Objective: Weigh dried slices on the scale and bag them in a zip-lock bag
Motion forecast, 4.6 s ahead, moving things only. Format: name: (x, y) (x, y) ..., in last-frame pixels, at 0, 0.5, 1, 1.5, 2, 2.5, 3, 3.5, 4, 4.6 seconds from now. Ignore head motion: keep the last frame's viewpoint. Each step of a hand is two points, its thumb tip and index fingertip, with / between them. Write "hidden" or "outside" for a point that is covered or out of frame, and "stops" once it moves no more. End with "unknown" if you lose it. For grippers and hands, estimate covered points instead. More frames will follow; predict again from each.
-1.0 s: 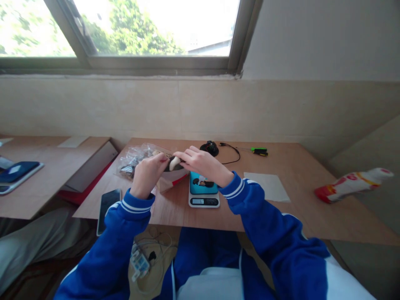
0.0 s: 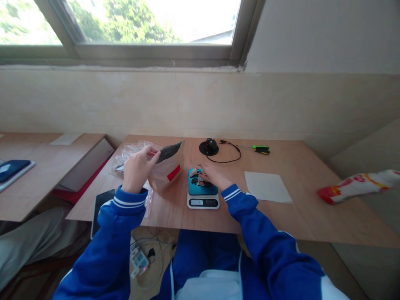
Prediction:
small brown dried slice: hidden (193, 165) (193, 165) (193, 165) (193, 165) (192, 163) (199, 160) (209, 171) stops
left hand: (159, 154)/(157, 155) (159, 154)/(157, 156) (159, 155)/(158, 157) (160, 155)/(158, 157) (160, 156)/(158, 158) (157, 147)/(154, 148) (192, 196)/(197, 190) (201, 201)/(203, 191) (189, 197)/(194, 192) (193, 201)/(197, 192)
right hand: (199, 174)/(197, 167) (199, 170)/(202, 166) (190, 187)/(194, 183) (192, 183)/(193, 180) (188, 174)/(188, 171) (193, 165)/(189, 164) (198, 163)/(195, 159) (208, 174)/(206, 169) (210, 176)/(208, 174) (212, 171)/(207, 172)

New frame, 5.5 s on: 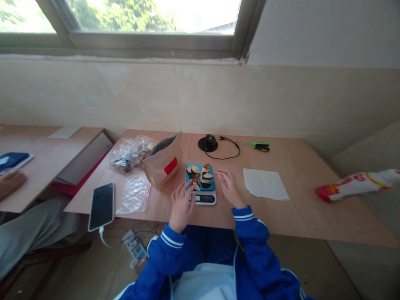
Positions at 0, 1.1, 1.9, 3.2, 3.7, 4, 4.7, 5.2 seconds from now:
brown paper pouch with red label: (163, 162) (163, 162) (163, 162) (163, 162) (163, 162) (164, 161) (165, 161) (171, 155)
dark dried slice: hidden hidden hidden (189, 185) (166, 162) (151, 147) hidden hidden
left hand: (193, 196)/(197, 186) (166, 212)/(169, 208) (188, 203)/(193, 198) (183, 192)/(188, 183) (167, 169)/(166, 163) (158, 143)/(158, 143) (155, 148)/(156, 145) (160, 134)/(161, 131)
right hand: (219, 176)/(213, 173) (213, 194)/(208, 191) (199, 182)/(201, 178) (212, 182)/(209, 176) (215, 189)/(210, 185) (219, 191)/(214, 186) (219, 196)/(214, 192) (217, 193)/(212, 190)

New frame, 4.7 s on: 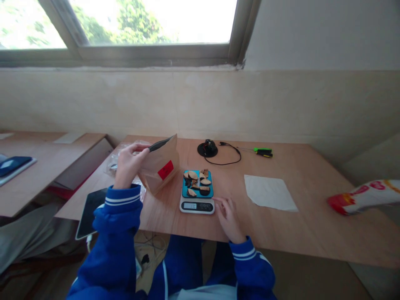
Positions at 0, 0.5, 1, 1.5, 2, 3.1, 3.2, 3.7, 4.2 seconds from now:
brown paper pouch with red label: (159, 165) (166, 159) stops
pale dried slice with dark rind: (204, 191) (204, 191) (205, 190) (208, 190) (175, 141) hidden hidden hidden hidden
left hand: (148, 150)/(150, 148) (153, 136)/(155, 134) (148, 194)/(152, 190) (158, 193)/(163, 189) (165, 158)/(167, 149) (143, 199)/(142, 198) (143, 199)/(142, 198) (141, 200)/(142, 199) (147, 201)/(148, 199)
right hand: (217, 204)/(212, 199) (214, 201)/(209, 197) (208, 188)/(204, 184) (209, 190)/(209, 189) (177, 146)/(175, 140) (225, 197)/(220, 196) (223, 197)/(218, 197) (210, 199)/(205, 200) (208, 172)/(203, 171)

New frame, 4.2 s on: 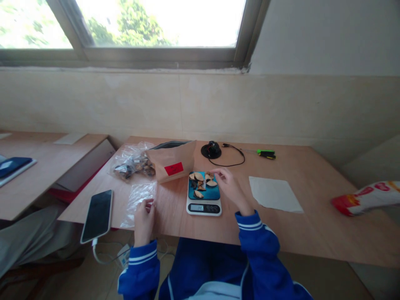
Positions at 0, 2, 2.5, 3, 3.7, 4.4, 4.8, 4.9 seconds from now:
brown paper pouch with red label: (173, 161) (173, 175) (172, 175) (170, 172) (174, 173) (180, 156) stops
clear zip-lock bag: (138, 201) (134, 212) stops
brown dried slice: hidden hidden hidden hidden (210, 185) (212, 195) stops
left hand: (154, 203)/(154, 201) (185, 197)/(191, 195) (185, 197)/(191, 195) (173, 191)/(177, 190) (172, 187)/(173, 185) (176, 145)/(177, 145) stops

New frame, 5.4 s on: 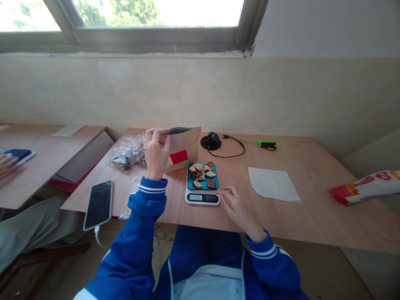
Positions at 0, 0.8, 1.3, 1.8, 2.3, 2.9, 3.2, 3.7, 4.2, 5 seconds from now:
clear zip-lock bag: (129, 200) (139, 194) (183, 171) (188, 177) (203, 185) (176, 186) (168, 188) (172, 191) (175, 192) (178, 193)
left hand: (169, 137)/(170, 132) (154, 196)/(153, 196) (191, 190)/(189, 195) (203, 192)/(200, 198) (185, 196)/(183, 194) (153, 183)/(157, 184) (143, 184)/(147, 188) (149, 184)/(153, 188) (151, 185)/(155, 189) (155, 185)/(158, 190)
right hand: (222, 196)/(214, 194) (223, 199)/(216, 195) (197, 197)/(189, 187) (205, 193)/(195, 190) (223, 179)/(215, 179) (201, 178)/(215, 168) (194, 179)/(212, 170) (202, 179)/(209, 173) (201, 181)/(202, 171) (207, 178)/(208, 171)

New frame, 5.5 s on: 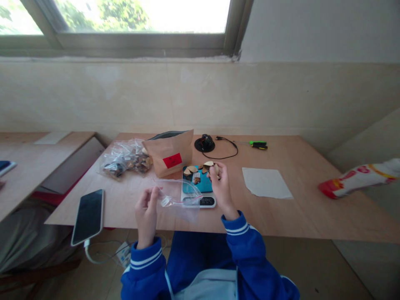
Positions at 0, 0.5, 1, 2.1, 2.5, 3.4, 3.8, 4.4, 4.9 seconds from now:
clear zip-lock bag: (178, 199) (183, 189) (189, 192) (194, 190) (189, 188) (192, 184) (179, 187) (191, 190) (197, 189)
handful of dried slices: (216, 171) (188, 182) (190, 196) (196, 196) (191, 194) (193, 192) (181, 195) (193, 200) (200, 199)
left hand: (157, 189)/(161, 193) (170, 179)/(174, 177) (177, 180)/(180, 177) (191, 192)/(195, 194) (182, 189)/(180, 191) (173, 186)/(178, 185) (164, 188)/(169, 188) (179, 193)/(183, 194) (190, 188)/(193, 191)
right hand: (212, 168)/(213, 165) (182, 188)/(177, 179) (179, 185)/(184, 192) (190, 165)/(192, 177) (190, 184)/(186, 177) (213, 167)/(205, 166) (192, 184)/(188, 182) (208, 173)/(203, 173) (200, 166)/(192, 164)

